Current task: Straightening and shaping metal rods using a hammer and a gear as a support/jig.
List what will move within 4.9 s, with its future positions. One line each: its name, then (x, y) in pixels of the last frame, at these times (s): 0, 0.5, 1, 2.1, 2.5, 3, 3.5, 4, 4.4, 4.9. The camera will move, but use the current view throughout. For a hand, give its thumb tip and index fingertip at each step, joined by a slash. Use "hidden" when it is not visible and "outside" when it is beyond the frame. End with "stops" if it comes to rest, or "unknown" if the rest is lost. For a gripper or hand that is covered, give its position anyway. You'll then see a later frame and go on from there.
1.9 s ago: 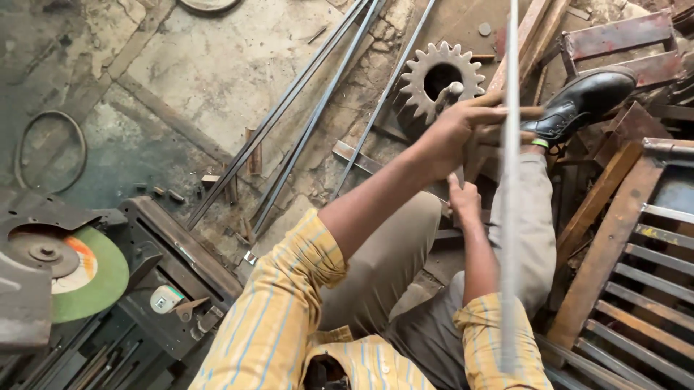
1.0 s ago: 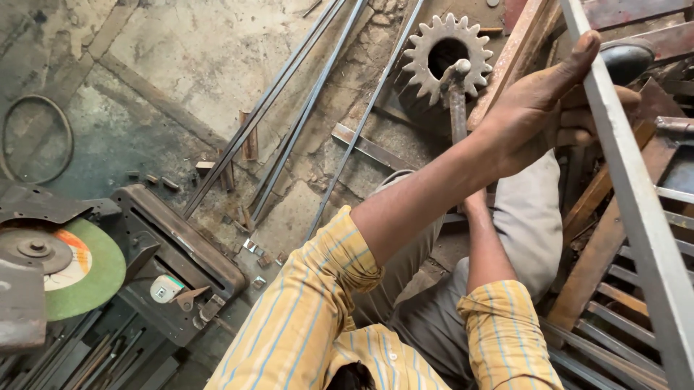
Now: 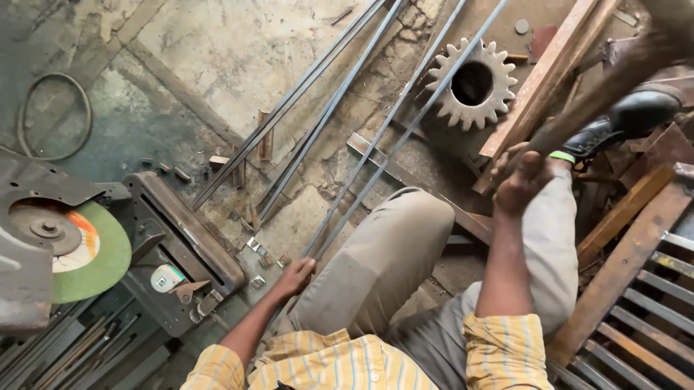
ball-peen hammer: (586, 108) (590, 66) (507, 99) (529, 110) (510, 142) (492, 162) (490, 164) (491, 169) (487, 164) (480, 181)
long square steel rod: (399, 143) (392, 157) (379, 185) (355, 209) (371, 195) (400, 153) (118, 169) (347, 98) (523, 44) (627, 19)
left hand: (313, 262)/(311, 275) (295, 285)/(292, 300) (275, 320)/(272, 333) (241, 349)/(243, 345) (255, 335)/(240, 335) (334, 224)/(329, 231) outside outside (547, 8)/outside (606, 59)/(647, 53)
right hand: (534, 152)/(512, 153) (557, 116)/(528, 124) (492, 127)/(484, 151) (544, 156)/(552, 155) (488, 189)/(498, 192) (472, 204)/(484, 194) (471, 206)/(480, 193) (471, 211)/(482, 198) (466, 211)/(477, 195) (457, 212)/(471, 197)

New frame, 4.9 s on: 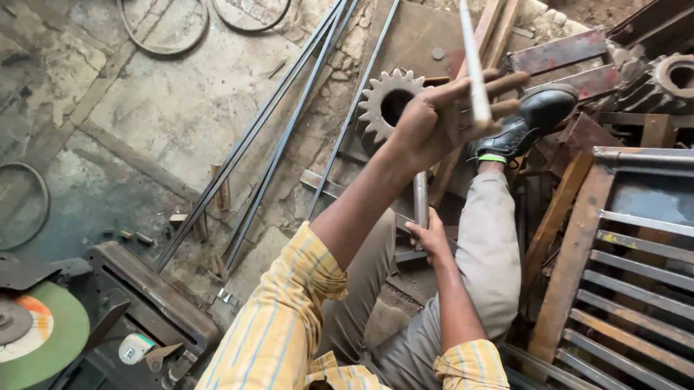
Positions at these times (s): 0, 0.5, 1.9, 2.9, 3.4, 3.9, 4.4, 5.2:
ball-peen hammer: (421, 193) (418, 147) (418, 169) (455, 84) (416, 151) (424, 156) stops
long square steel rod: (470, 43) (489, 32) (367, 127) (347, 161) (340, 163) (432, 187) (474, 177) (359, 161)
left hand: (463, 75)/(494, 66) (489, 51)/(534, 62) (308, 229)/(306, 227) (270, 284)/(267, 281) (261, 303)/(265, 307) (458, 296)/(485, 332) (508, 280)/(557, 323) (332, 231)/(335, 230)
right hand: (406, 225)/(417, 209) (409, 220)/(416, 205) (427, 194)/(410, 211) (440, 130)/(437, 131) (418, 183)/(419, 197) (429, 182)/(430, 193) stops

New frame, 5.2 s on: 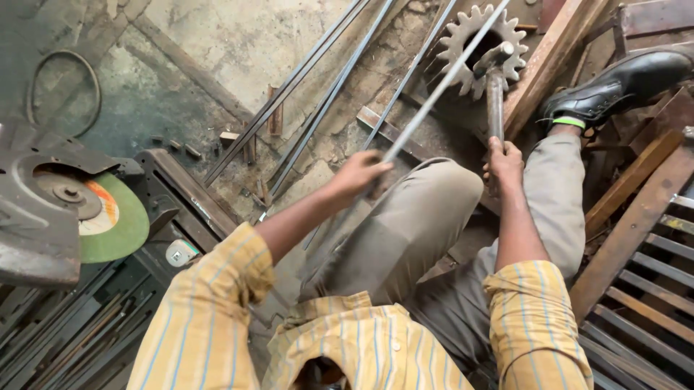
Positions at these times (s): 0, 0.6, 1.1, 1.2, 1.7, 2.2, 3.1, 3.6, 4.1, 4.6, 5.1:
ball-peen hammer: (494, 106) (577, 57) (529, 90) (512, 110) (503, 100) (505, 113) (503, 122) (589, 82) (571, 62) (543, 65) (555, 37)
long square steel rod: (436, 95) (417, 106) (424, 101) (424, 101) (537, 98) (676, 101) (484, 88) (428, 124) (411, 151) (408, 150) (401, 152)
left hand: (391, 165)/(392, 166) (319, 216)/(318, 228) (324, 217)/(321, 224) (334, 204)/(329, 212) (528, 126)/(541, 115) (689, 106)/outside (456, 131)/(452, 144) (321, 241)/(319, 251) (289, 280)/(287, 292) (279, 286)/(266, 310) (278, 282)/(269, 307)
right hand: (492, 137)/(490, 149) (546, 110)/(536, 111) (513, 129)/(507, 138) (505, 144)/(500, 154) (500, 158)/(495, 153) (500, 157)/(497, 159) (495, 157)/(482, 173) (556, 139)/(527, 149) (550, 117)/(522, 133) (542, 83)/(523, 107) (547, 75)/(528, 99)

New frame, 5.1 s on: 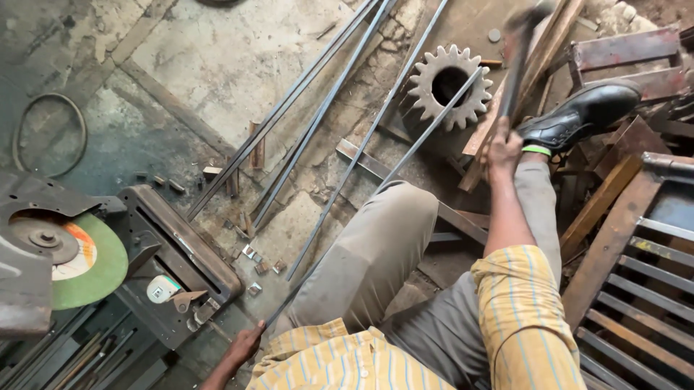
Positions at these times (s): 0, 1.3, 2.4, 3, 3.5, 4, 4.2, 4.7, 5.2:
ball-peen hammer: (512, 81) (481, 148) (477, 150) (476, 150) (477, 148) (475, 150) (477, 149) (520, 130) (515, 110)
long square steel rod: (382, 184) (352, 115) (364, 111) (375, 115) (375, 125) stops
long square steel rod: (324, 103) (324, 103) (324, 103) (324, 103) (323, 108) (343, 94) (348, 101) (385, 186) (388, 189)
left hand: (263, 318)/(254, 346) (318, 191)/(304, 181) (329, 180)/(321, 184) (331, 210)/(324, 192) (300, 176)/(288, 165) (304, 179)/(296, 177) (305, 192)/(301, 195) (264, 339)/(255, 339) (257, 350)/(248, 356)
right hand: (509, 114)/(494, 135) (473, 180)/(472, 201) (469, 184)/(465, 200) (468, 183)/(465, 203) (469, 181)/(466, 204) (467, 183)/(463, 199) (468, 183)/(462, 198) (511, 167)/(488, 184) (507, 136)/(499, 154)

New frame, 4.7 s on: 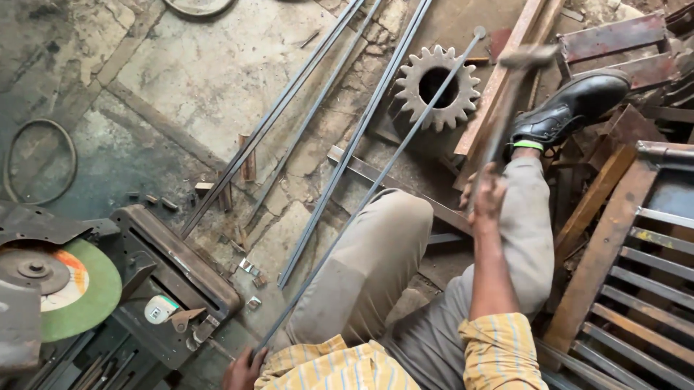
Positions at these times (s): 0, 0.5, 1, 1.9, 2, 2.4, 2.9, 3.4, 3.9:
ball-peen hammer: (500, 125) (495, 105) (466, 148) (471, 128) (471, 126) (469, 124) (471, 169) (484, 133) (478, 110)
long square steel rod: (374, 190) (378, 192) (397, 125) (567, 30) (579, 32) (588, 26) (499, 55) (434, 65) (444, 64)
left hand: (264, 352)/(256, 352) (259, 363)/(250, 370) (333, 213)/(335, 211) (566, 41)/(606, 39) (577, 35)/(626, 23) (585, 19)/(637, 7) (482, 103)/(491, 119) (386, 138)/(385, 150) (409, 124)/(406, 139)
right hand: (493, 163)/(473, 181) (489, 131)/(483, 150) (467, 179)/(469, 197) (469, 184)/(466, 205) (469, 184)/(465, 203) (469, 184)/(464, 205) (467, 185)/(463, 203) (483, 173)/(462, 186) (458, 154)/(455, 158)

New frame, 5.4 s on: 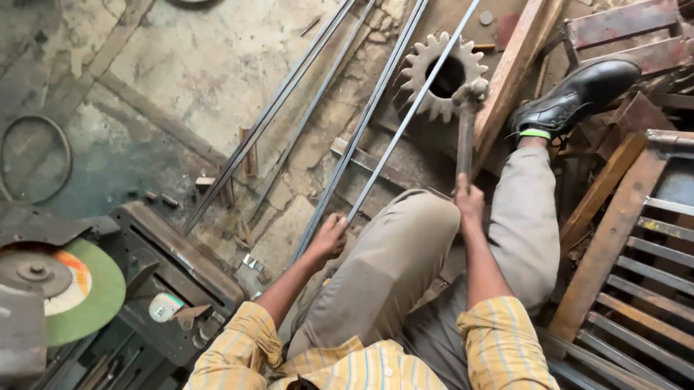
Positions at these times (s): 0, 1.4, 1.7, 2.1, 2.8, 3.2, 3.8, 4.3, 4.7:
ball-peen hammer: (465, 141) (457, 147) (457, 146) (468, 148) (473, 91) (523, 64) (457, 131) (466, 143) (465, 148)
long square steel rod: (412, 110) (441, 66) (426, 92) (469, 46) (428, 81) (395, 138) (409, 85) (265, 79) hidden
left hand: (345, 218)/(345, 225) (405, 138)/(396, 159) (351, 200)/(350, 220) (422, 114)/(410, 113) (369, 173)/(369, 185) (328, 236)/(330, 247) (327, 220)/(327, 223) outside outside
right hand: (466, 171)/(456, 190) (454, 181)/(448, 200) (453, 180)/(447, 200) (466, 184)/(452, 203) (470, 128)/(466, 143) (496, 127)/(494, 123) (460, 168)/(463, 179) (469, 175)/(466, 192) (467, 178)/(464, 194)

